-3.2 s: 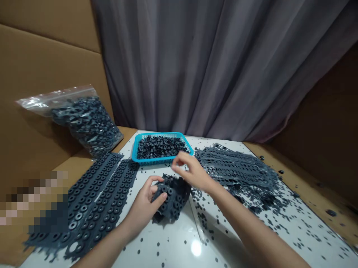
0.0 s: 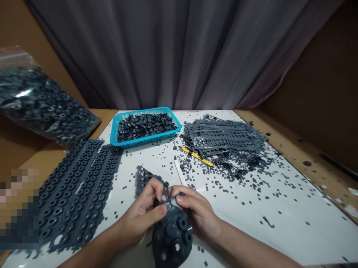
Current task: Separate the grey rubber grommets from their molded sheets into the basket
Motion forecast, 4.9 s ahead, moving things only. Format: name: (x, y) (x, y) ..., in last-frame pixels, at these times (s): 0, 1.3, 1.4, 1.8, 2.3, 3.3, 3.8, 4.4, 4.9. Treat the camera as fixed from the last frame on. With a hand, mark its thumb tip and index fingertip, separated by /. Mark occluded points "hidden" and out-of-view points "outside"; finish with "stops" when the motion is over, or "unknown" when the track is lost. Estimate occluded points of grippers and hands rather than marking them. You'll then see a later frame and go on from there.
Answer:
grey rubber grommet sheet: (169, 223) (162, 199) (166, 201) (174, 209) (175, 204) (155, 189) (156, 200) (162, 203) (160, 201)
left hand: (160, 204)/(155, 200) (170, 200)/(168, 178) (169, 199)/(169, 180) (164, 197)/(161, 188) (164, 191)/(166, 183) (151, 176)/(153, 167) (157, 181)/(158, 171) (151, 185)/(149, 181) (150, 185)/(147, 183)
right hand: (180, 189)/(186, 199) (173, 202)/(176, 207) (173, 200)/(177, 208) (179, 186)/(183, 196) (185, 153)/(185, 159) (157, 186)/(165, 179) (159, 188)/(158, 203) (172, 178)/(175, 189) (174, 178)/(177, 190)

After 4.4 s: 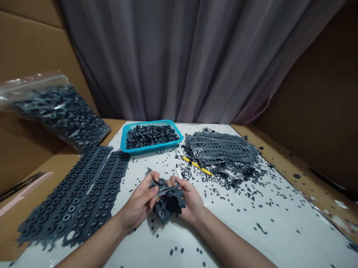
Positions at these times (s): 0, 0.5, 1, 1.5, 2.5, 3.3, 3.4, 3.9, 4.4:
grey rubber grommet sheet: (167, 200) (166, 198) (166, 198) (164, 200) (163, 195) (159, 195) stops
grey rubber grommet: hidden hidden hidden hidden (176, 189) (168, 193) (169, 193) (168, 194) (174, 192)
left hand: (159, 184)/(156, 182) (158, 184)/(155, 184) (157, 181)/(156, 179) (159, 186)/(159, 184) (155, 186)/(154, 184) (164, 196)/(166, 200) (164, 195)/(165, 202) (162, 194)/(161, 205) (155, 187)/(154, 198)
right hand: (175, 179)/(178, 190) (178, 179)/(180, 190) (178, 179)/(176, 189) (169, 195)/(166, 188) (178, 188)/(183, 183) (169, 194)/(172, 190) (168, 196)/(172, 190) (168, 200)/(172, 190) (173, 198)/(174, 188)

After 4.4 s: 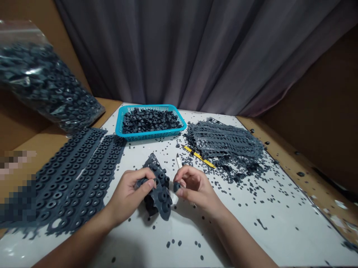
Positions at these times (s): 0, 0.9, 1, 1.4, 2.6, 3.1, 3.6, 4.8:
grey rubber grommet sheet: (157, 188) (159, 189) (158, 188) (158, 189) (160, 204) (161, 208) (151, 202) (166, 199)
grey rubber grommet: (177, 186) (169, 192) (168, 192) (168, 187) hidden hidden hidden hidden
left hand: (155, 179)/(153, 190) (167, 196)/(165, 195) (167, 195)/(164, 195) (166, 190)/(165, 195) (158, 190)/(163, 175) (160, 179)/(151, 176) (148, 173)/(141, 170) (166, 192)/(163, 180)
right hand: (175, 193)/(177, 182) (172, 189)/(176, 192) (170, 191)/(174, 193) (169, 189)/(175, 182) (157, 192)/(161, 198) (170, 181)/(173, 188) (190, 165)/(193, 181) (168, 192)/(167, 207)

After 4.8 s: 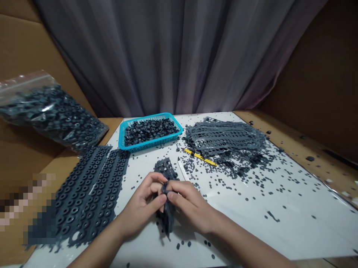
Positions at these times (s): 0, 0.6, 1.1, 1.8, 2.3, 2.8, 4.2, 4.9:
grey rubber grommet sheet: (167, 199) (168, 201) (173, 194) (168, 197) (171, 197) (160, 194) (163, 193) (169, 227)
left hand: (166, 193)/(163, 183) (161, 191)/(155, 187) (158, 185)/(157, 184) (165, 184)/(160, 204) (162, 181)/(158, 198) unknown
right hand: (167, 193)/(168, 207) (172, 192)/(174, 199) (177, 176)/(179, 184) (166, 190)/(167, 203) (173, 182)/(174, 189) (183, 168)/(180, 183) (164, 172)/(170, 170) (188, 171)/(187, 170)

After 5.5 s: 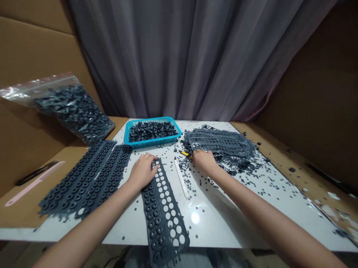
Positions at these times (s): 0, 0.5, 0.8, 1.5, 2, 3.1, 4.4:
yellow craft knife: (191, 156) (203, 144) (172, 148) (164, 148) (169, 157) (167, 159) (171, 156)
left hand: (157, 164)/(157, 160) (157, 159)/(157, 158) (156, 160)/(157, 158) (156, 160)/(158, 158) (156, 159)/(157, 160) (152, 155)/(152, 158) (155, 159)/(157, 159)
right hand: (195, 159)/(194, 158) (204, 142)/(196, 144) (172, 140)/(172, 145) (161, 147)/(162, 147) (163, 157)/(163, 159) stops

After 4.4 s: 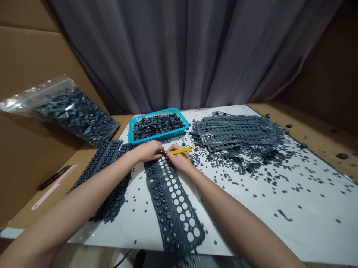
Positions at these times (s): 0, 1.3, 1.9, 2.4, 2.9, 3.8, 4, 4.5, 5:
grey rubber grommet sheet: (172, 203) (171, 201) (173, 208) (173, 208) (173, 208) (170, 205) (173, 199) (176, 177) (177, 201)
yellow craft knife: (179, 151) (177, 152) (176, 155) hidden hidden (163, 151) (184, 118) (215, 104) (184, 141)
left hand: (162, 156)/(164, 156) (152, 150)/(152, 151) (152, 155)/(160, 157) (188, 153)/(191, 146) (213, 130)/(213, 123) (134, 214)/(135, 208) (140, 213)/(139, 200) (173, 174)/(174, 163) (169, 209)/(162, 180)

